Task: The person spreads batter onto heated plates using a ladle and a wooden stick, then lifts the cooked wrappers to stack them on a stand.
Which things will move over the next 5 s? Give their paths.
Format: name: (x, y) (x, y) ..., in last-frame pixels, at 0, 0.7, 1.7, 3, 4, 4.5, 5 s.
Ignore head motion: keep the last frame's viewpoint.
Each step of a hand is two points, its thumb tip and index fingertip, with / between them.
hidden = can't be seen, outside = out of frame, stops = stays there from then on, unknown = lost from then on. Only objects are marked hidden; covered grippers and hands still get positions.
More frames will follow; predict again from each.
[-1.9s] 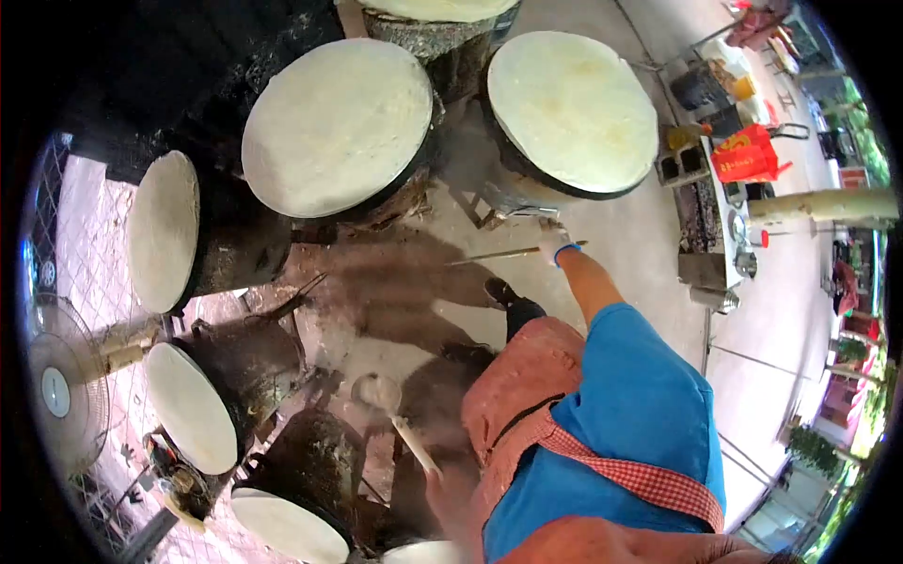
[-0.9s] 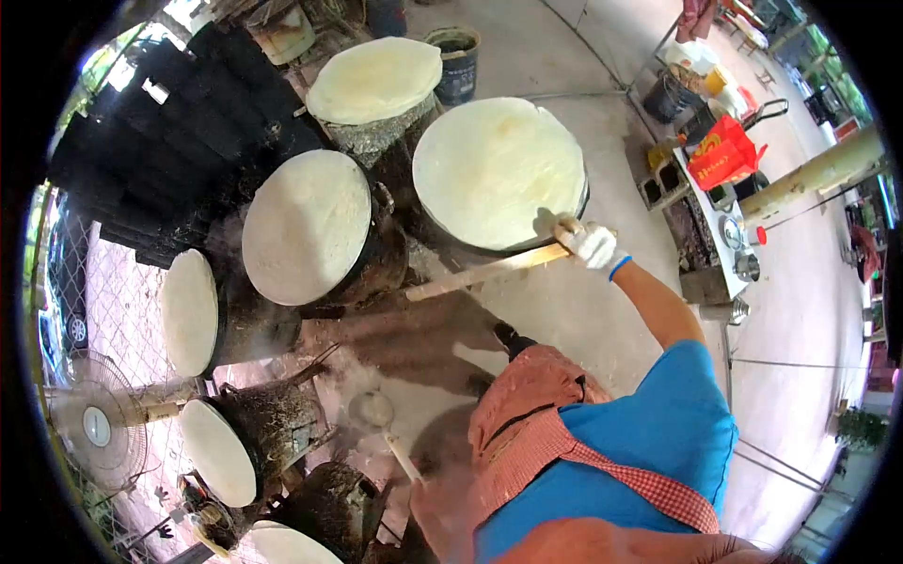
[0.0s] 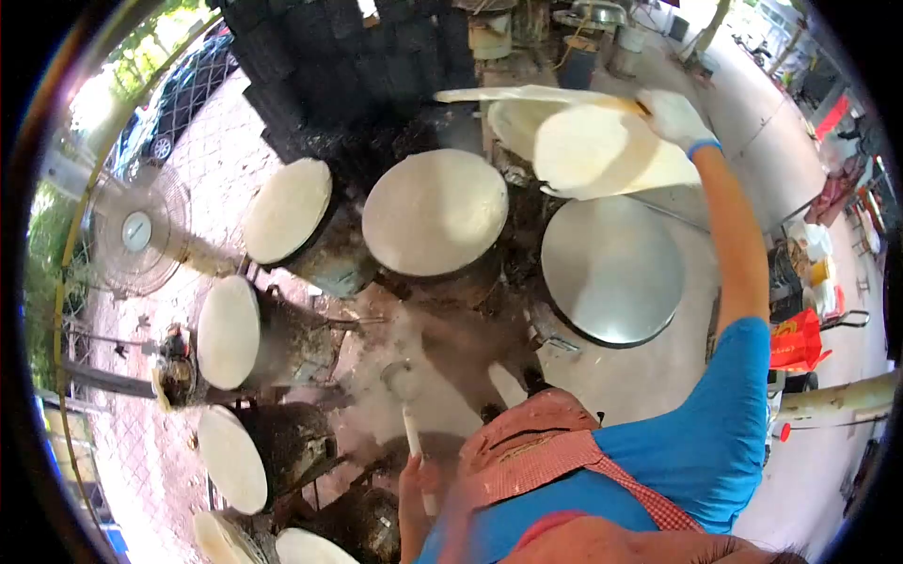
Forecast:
metal ladle with white handle: (411, 427) (417, 380) (355, 505) (358, 518) (354, 551) outside outside
flat wooden stick: (543, 96) (632, 114) (271, 358) (246, 493) (137, 544) (190, 496) outside
thin round wrapper: (610, 151) (549, 118) (455, 188) hidden hidden hidden hidden
thin round wrapper: (233, 458) (233, 458) (233, 458) (225, 467) outside (245, 547) (228, 553)
left hand: (411, 460)/(420, 449) (422, 399)/(433, 401) (375, 515)/(367, 505) (369, 514)/(360, 509) (357, 542)/(351, 541) (336, 556)/(333, 555) outside
right hand: (642, 110)/(645, 104) (604, 136)/(601, 140) (307, 351)/(306, 337) (218, 451)/(215, 454) (156, 543)/(155, 539) (205, 504)/(209, 502) outside

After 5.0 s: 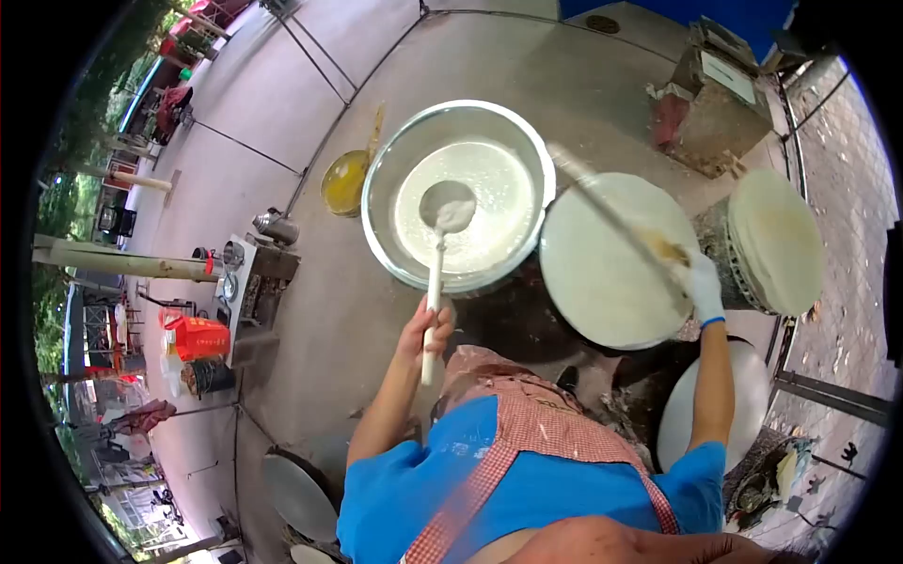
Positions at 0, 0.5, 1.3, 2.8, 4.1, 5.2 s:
metal ladle with white handle: (436, 275) (417, 245) (294, 138) (737, 415) (648, 371) (581, 366)
flat wooden stick: (621, 226) (457, 246) (421, 169) (713, 491) (725, 444) (735, 434)
left hand: (428, 305)/(439, 287) (416, 251)/(414, 256) (290, 169)/(293, 175) (719, 411)/(746, 409) (616, 397)/(638, 368) (541, 403)/(552, 381)
right hand: (669, 260)/(677, 248) (476, 266)/(494, 269) (438, 249)/(451, 238) (672, 504)/(678, 502) (690, 470)/(693, 463) (714, 481)/(714, 471)

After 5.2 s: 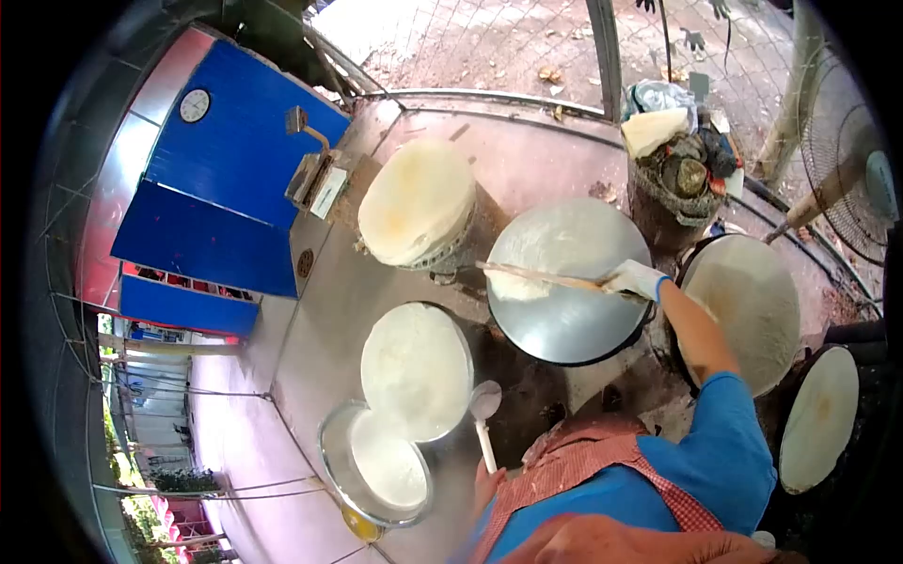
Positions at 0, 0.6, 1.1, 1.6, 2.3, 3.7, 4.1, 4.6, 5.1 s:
metal ladle with white handle: (483, 430) (486, 453) (472, 463) (442, 490) (459, 491) (464, 457) (470, 415) (514, 354) (523, 439)
flat wooden stick: (553, 278) (580, 314) (651, 360) (596, 382) (609, 364) hidden (608, 288) (627, 320) (587, 383)
left hand: (502, 469)/(491, 455) (505, 487)/(492, 470) (481, 499)/(475, 478) (445, 526)/(443, 502) (458, 522)/(465, 501) (463, 481)/(478, 478) (464, 442)/(466, 460) (525, 360)/(520, 368) (516, 442)/(530, 444)
right hand: (612, 294)/(608, 289) (641, 297)/(636, 296) (714, 385)/(709, 377) (601, 432)/(612, 422) (620, 409)/(629, 399) (612, 378)/(612, 365) (635, 345)/(638, 336) (644, 386)/(651, 374) (613, 459)/(624, 452)

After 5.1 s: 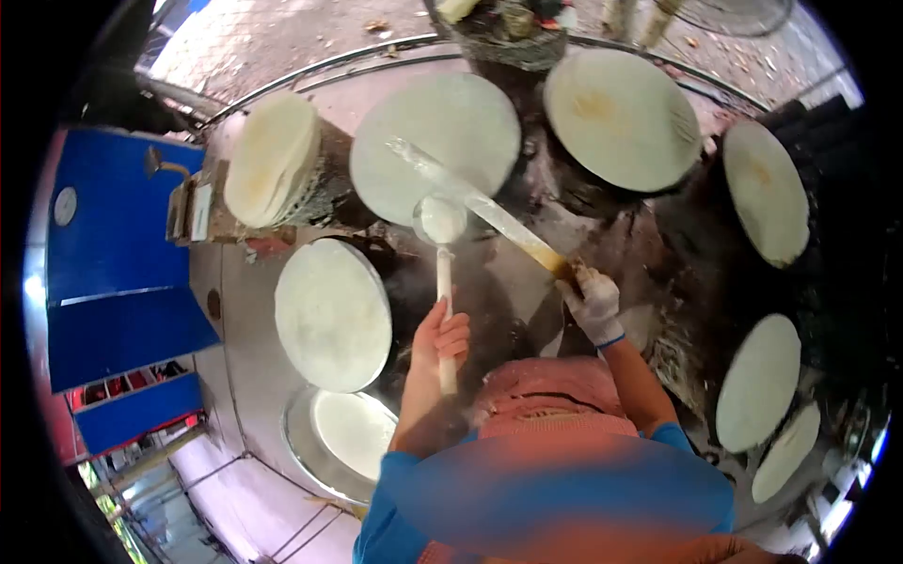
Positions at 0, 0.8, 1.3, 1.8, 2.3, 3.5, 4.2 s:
metal ladle with white handle: (444, 289) (670, 318) (674, 261) (675, 241) (693, 273) (691, 341) (560, 340)
flat wooden stick: (487, 209) (780, 333) (752, 234) (757, 149) hidden (781, 316) (649, 258)
thin round wrapper: (765, 192) (765, 192) (765, 192) (770, 191) (881, 312) (796, 444) (796, 444)
left hand: (441, 300)/(454, 289) (656, 325)/(674, 330) (661, 268)/(672, 277) (660, 248)/(661, 255) (688, 279)/(678, 287) (679, 356)/(692, 359) (556, 366)/(560, 365)
right hand: (563, 279)/(570, 265) (762, 386)/(763, 389) (761, 303)/(773, 296) (791, 209)/(795, 206) unknown

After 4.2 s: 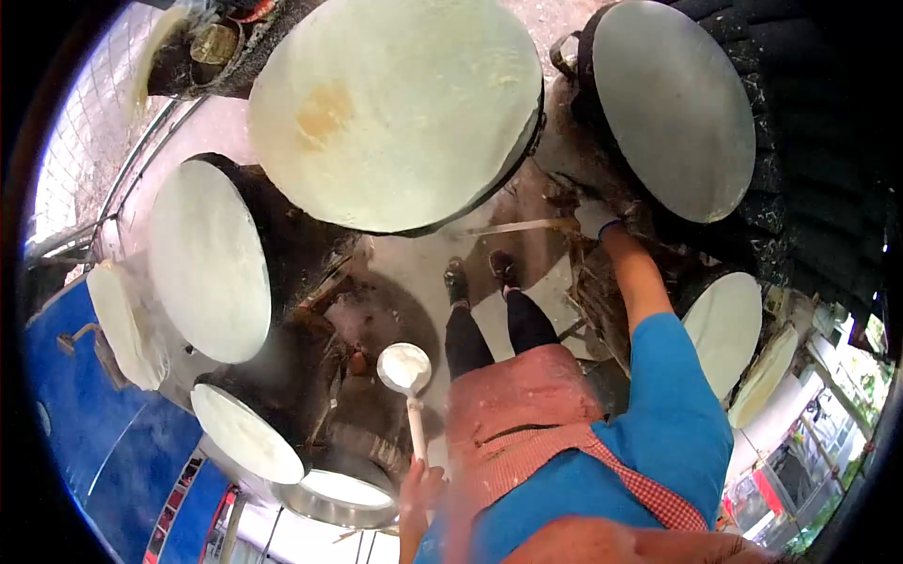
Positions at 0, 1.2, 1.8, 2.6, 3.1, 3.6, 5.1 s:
metal ladle with white handle: (416, 423) (381, 480) (390, 473) (375, 506) (347, 509) (323, 520) outside
flat wooden stick: (525, 226) (312, 219) (271, 245) (73, 369) hidden (85, 265) outside
thin round wrapper: (395, 110) (366, 90) (368, 88) (143, 150) (81, 372) (133, 309) (123, 289)
left hand: (416, 461)/(425, 448) (392, 504)/(398, 488) (405, 495)/(405, 481) (390, 517)/(384, 506) (365, 517)/(358, 506) (337, 525)/(330, 517) outside
right hand: (583, 229)/(588, 225) (427, 225)/(415, 200) (421, 162)/(421, 148) unknown

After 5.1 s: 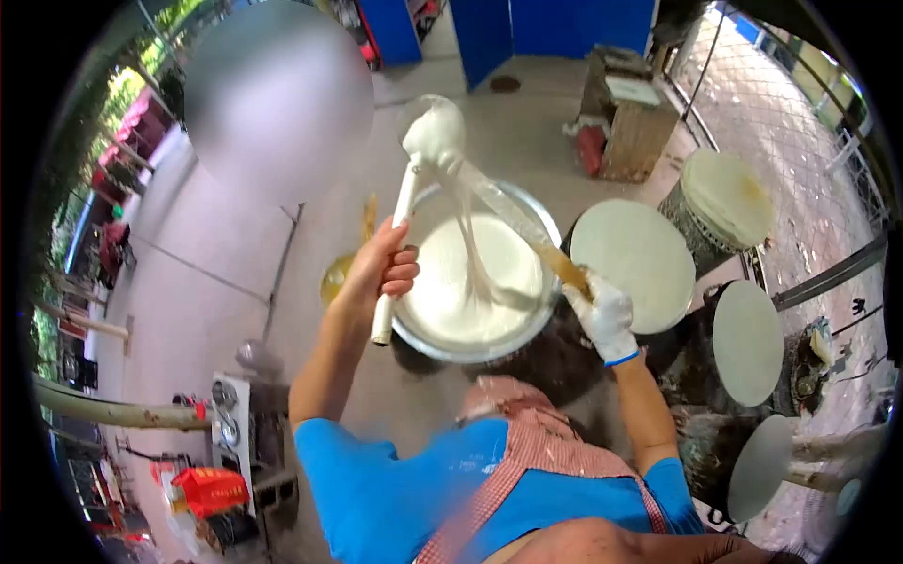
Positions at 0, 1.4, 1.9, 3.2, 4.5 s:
metal ladle with white handle: (404, 211) outside outside (743, 522) (757, 516)
flat wooden stick: (519, 226) outside outside outside outside
left hand: (406, 221)/(410, 220) outside outside (737, 509)/(749, 513) (741, 527)/(745, 520)
right hand: (571, 288)/(584, 270) outside outside outside outside

